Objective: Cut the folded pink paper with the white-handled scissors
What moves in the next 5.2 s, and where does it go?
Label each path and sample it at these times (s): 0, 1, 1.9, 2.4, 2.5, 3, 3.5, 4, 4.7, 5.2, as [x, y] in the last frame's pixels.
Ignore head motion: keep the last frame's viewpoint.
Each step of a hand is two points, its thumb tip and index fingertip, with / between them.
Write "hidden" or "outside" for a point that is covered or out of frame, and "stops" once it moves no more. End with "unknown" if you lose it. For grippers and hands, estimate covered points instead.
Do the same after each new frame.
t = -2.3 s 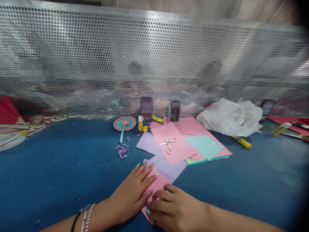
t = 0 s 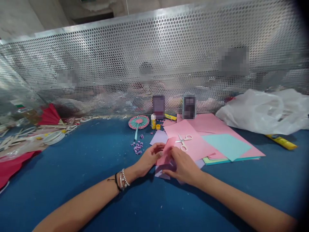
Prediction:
folded pink paper: [165, 153] [165, 138] [161, 135] [150, 129] [152, 130] [161, 134] [164, 135] stops
white-handled scissors: [182, 140] hidden [184, 145] [179, 151] [176, 155] stops
left hand: [164, 153]/[167, 146] [162, 148]/[165, 150] [155, 143]/[154, 148] [147, 140]/[148, 148] [149, 140]/[149, 149] [155, 142]/[154, 154] [158, 144]/[156, 156] stops
right hand: [164, 169]/[169, 159] [184, 140]/[187, 143] [189, 147]/[186, 145] [182, 157]/[177, 157] [175, 160]/[177, 162] [173, 159]/[178, 164] [173, 158]/[180, 164] [173, 159]/[179, 167] stops

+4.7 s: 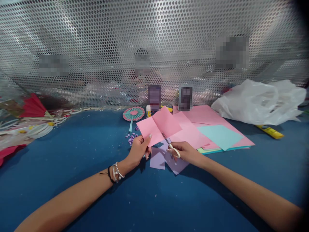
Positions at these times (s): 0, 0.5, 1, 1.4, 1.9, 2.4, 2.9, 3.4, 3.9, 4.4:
folded pink paper: [159, 126] [159, 126] [159, 126] [157, 128] [160, 129] [160, 129] [162, 131] [162, 132] [165, 133] [165, 134]
left hand: [153, 136]/[150, 147] [153, 136]/[151, 146] [153, 136]/[150, 146] [153, 135]/[153, 149] [155, 139]/[151, 156] [155, 139]/[152, 156] [157, 141]/[152, 157] [158, 141]/[153, 157] [159, 143]/[154, 160] [158, 143]/[153, 160]

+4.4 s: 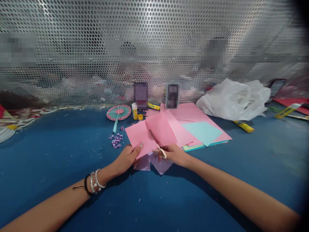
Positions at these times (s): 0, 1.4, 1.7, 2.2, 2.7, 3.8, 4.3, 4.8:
left hand: [143, 145]/[138, 163] [141, 140]/[138, 157] [141, 138]/[138, 154] [142, 142]/[139, 159] [144, 141]/[139, 160] [143, 142]/[138, 161] stops

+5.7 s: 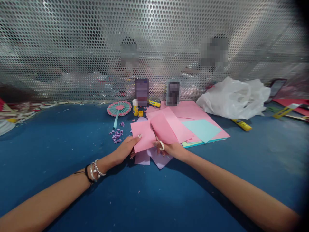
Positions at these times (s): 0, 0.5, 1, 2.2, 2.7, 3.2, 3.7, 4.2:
folded pink paper: [153, 131] [152, 134] [152, 133] [152, 132] [151, 132] [151, 133] [148, 132] [142, 130]
white-handled scissors: [159, 141] [160, 141] [159, 137] [158, 139] [157, 139] [157, 138] [157, 135] [162, 133]
left hand: [142, 136]/[138, 151] [144, 140]/[139, 158] [144, 139]/[140, 156] [143, 138]/[139, 156] [143, 138]/[139, 155] [144, 139]/[138, 157] [141, 136]/[137, 153] [139, 133]/[135, 151]
right hand: [154, 143]/[157, 152] [153, 143]/[158, 153] [155, 135]/[155, 147] [150, 140]/[158, 148] [151, 139]/[157, 149] [152, 140]/[158, 150] [154, 137]/[156, 148] [161, 132]/[160, 141]

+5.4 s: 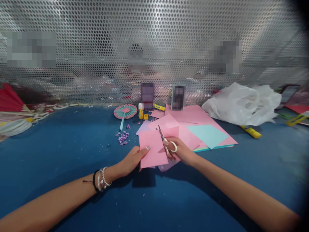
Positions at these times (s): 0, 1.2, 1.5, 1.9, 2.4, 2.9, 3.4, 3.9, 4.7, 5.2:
folded pink paper: [155, 145] [156, 145] [156, 145] [156, 145] [154, 149] [152, 146] [154, 149] [147, 137] [155, 133] [167, 129]
white-handled scissors: [166, 142] [165, 142] [165, 142] [165, 142] [175, 129] [179, 118] [185, 112] [173, 127] [179, 129] [200, 116]
left hand: [151, 147]/[148, 163] [152, 148]/[147, 167] [152, 148]/[147, 167] [152, 149]/[147, 167] [152, 148]/[147, 165] [153, 145]/[152, 156] [152, 145]/[151, 148] [143, 136]/[142, 143] [140, 142]/[143, 138] [145, 138]/[147, 140]
right hand: [163, 142]/[168, 153] [161, 144]/[166, 152] [161, 145]/[167, 152] [161, 145]/[167, 152] [170, 132]/[174, 137] [182, 129]/[180, 116] [184, 123]/[184, 107] [173, 132]/[171, 127] [170, 132]/[173, 132] [196, 119]/[197, 118]

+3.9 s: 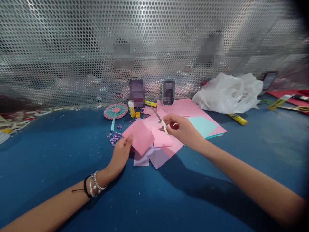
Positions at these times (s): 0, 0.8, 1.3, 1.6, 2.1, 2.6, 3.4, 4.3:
folded pink paper: [139, 136] [146, 131] [157, 125] [144, 122] [147, 122] [150, 124] [149, 124] [148, 126]
white-handled scissors: [163, 122] [169, 124] [189, 109] [168, 132] [159, 140] [159, 140] stops
left hand: [135, 135]/[134, 143] [130, 142]/[134, 138] [136, 137]/[139, 139] [128, 132]/[130, 136] [130, 133]/[133, 137] [133, 134]/[136, 139] stops
right hand: [164, 128]/[162, 123] [160, 129]/[164, 128] [185, 113]/[186, 111] [165, 136]/[169, 144] [154, 142]/[159, 151] stops

